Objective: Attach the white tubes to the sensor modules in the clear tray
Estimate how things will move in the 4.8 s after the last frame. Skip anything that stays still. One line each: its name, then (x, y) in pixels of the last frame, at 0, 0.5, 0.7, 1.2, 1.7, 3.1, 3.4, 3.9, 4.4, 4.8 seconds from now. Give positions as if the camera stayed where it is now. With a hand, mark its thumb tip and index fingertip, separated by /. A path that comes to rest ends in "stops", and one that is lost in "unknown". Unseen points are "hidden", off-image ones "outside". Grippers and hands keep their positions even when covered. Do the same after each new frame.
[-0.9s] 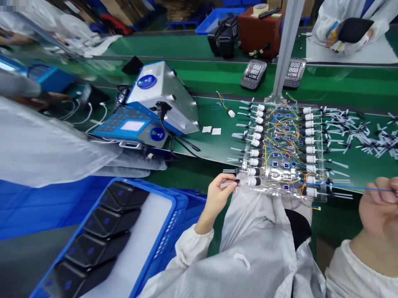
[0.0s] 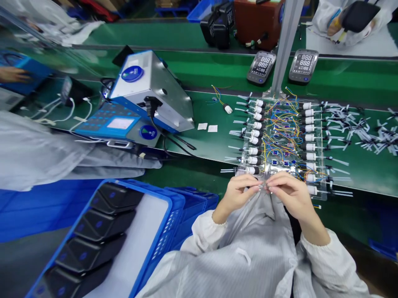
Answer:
white cylindrical sensor module with tubes and wires: (262, 185) (262, 187) (263, 188) (264, 186) (266, 185) (268, 188) (268, 188) (251, 182) stops
white cylindrical sensor module with tubes and wires: (251, 170) (251, 170) (251, 170) (251, 170) (251, 170) (251, 170) (251, 170) (251, 170) (244, 174) (204, 213)
left hand: (260, 188)/(263, 185) (263, 190)/(263, 188) (264, 191)/(264, 189) (265, 190)/(266, 188) (263, 190)/(266, 188) (266, 193)/(268, 192) (267, 193)/(269, 193) (233, 183)/(230, 182) (236, 174)/(238, 169) (82, 273)/(116, 246)
right hand: (271, 189)/(269, 188) (269, 190)/(266, 189) (269, 190)/(266, 190) (271, 189)/(268, 190) (270, 189)/(269, 192) (273, 194)/(272, 194) (272, 193)/(271, 194) (274, 190)/(269, 187) (284, 183)/(282, 180) (277, 154)/(282, 145)

